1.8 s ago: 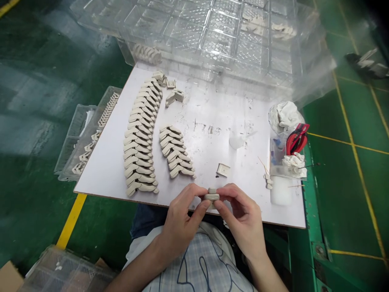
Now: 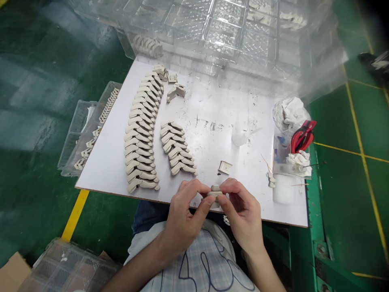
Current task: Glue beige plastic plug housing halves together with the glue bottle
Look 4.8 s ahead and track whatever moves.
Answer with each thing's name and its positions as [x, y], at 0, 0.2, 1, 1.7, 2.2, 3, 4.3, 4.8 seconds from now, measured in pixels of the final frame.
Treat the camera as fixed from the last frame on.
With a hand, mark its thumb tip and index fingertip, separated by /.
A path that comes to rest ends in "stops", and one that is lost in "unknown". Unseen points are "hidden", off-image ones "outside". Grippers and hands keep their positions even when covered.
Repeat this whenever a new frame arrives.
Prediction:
beige plastic plug housing: [215, 192] [215, 192] [213, 193] [203, 195] [208, 208] [197, 190] stops
small beige housing cover plate: [225, 168] [225, 168] [225, 168] [230, 176] [218, 191] [209, 183] [206, 183] [206, 183]
translucent white glue bottle: [239, 139] [239, 139] [239, 139] [239, 139] [239, 139] [266, 160] [254, 172] [253, 172]
left hand: [210, 195]/[212, 201] [210, 197]/[215, 196] [210, 191]/[211, 189] [207, 201]/[212, 184] [208, 220]/[218, 206] [189, 185]/[207, 181] [189, 188]/[207, 184] [190, 188]/[209, 185]
right hand: [217, 196]/[217, 199] [220, 196]/[219, 197] [217, 208]/[220, 197] [230, 179]/[223, 171] [229, 183]/[233, 182] [292, 146]/[264, 162] [238, 155]/[256, 185] [235, 156]/[255, 187]

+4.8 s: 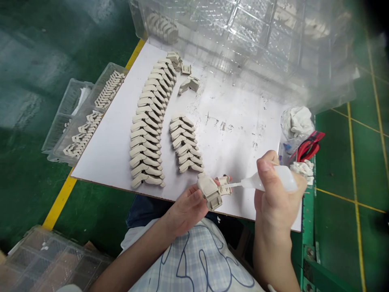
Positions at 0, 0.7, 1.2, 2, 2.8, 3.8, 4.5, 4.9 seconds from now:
beige plastic plug housing: [210, 191] [210, 191] [209, 191] [220, 189] [221, 189] [237, 218] [215, 187] [218, 188]
small beige housing cover plate: [224, 186] [225, 186] [226, 185] [238, 186] [236, 186] [266, 205] [241, 198] [235, 197]
translucent white glue bottle: [277, 179] [283, 181] [290, 160] [244, 151] stops
thin wooden pick: hidden hidden hidden [310, 191] [255, 187] hidden hidden hidden
left hand: [204, 189]/[221, 187] [205, 189]/[221, 184] [204, 187]/[218, 183] [213, 175]/[227, 178] [212, 175]/[226, 178] [236, 219]/[246, 214] [221, 193]/[216, 179] [227, 198]/[220, 181]
right hand: [258, 161]/[271, 193] [265, 162]/[276, 193] [312, 152]/[279, 161] [334, 173]/[330, 183] [284, 176]/[275, 189] [314, 183]/[304, 184] [234, 207]/[246, 188] [225, 204]/[235, 188]

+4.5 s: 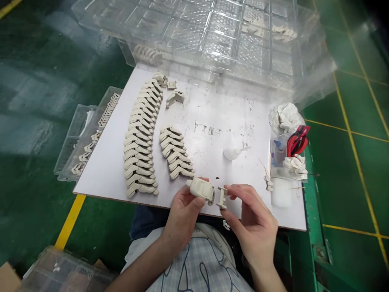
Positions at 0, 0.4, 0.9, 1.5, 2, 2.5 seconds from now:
beige plastic plug housing: [201, 190] [203, 191] [214, 185] [204, 194] [207, 187] [211, 196]
small beige housing cover plate: [222, 198] [215, 197] [213, 199] [202, 210] [203, 202] [203, 213]
left hand: [204, 195]/[205, 182] [208, 199]/[206, 184] [203, 200]/[215, 196] [204, 206]/[206, 207] [199, 195]/[203, 199] [200, 204]/[208, 208]
right hand: [222, 208]/[228, 189] [213, 206]/[218, 189] [211, 199]/[218, 181] [202, 210]/[210, 190] [201, 204]/[207, 185] [205, 211]/[210, 194]

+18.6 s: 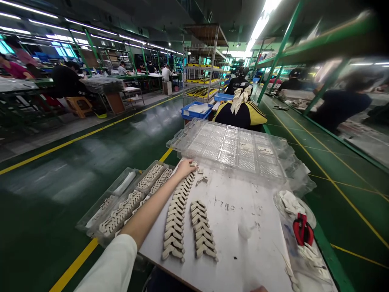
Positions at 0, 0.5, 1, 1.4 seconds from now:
small beige housing cover plate: [194, 165] [213, 215] [213, 258] [216, 274]
left hand: [198, 163]/[196, 160] [223, 229]/[218, 206] [202, 251]/[226, 249] [201, 267]/[229, 261]

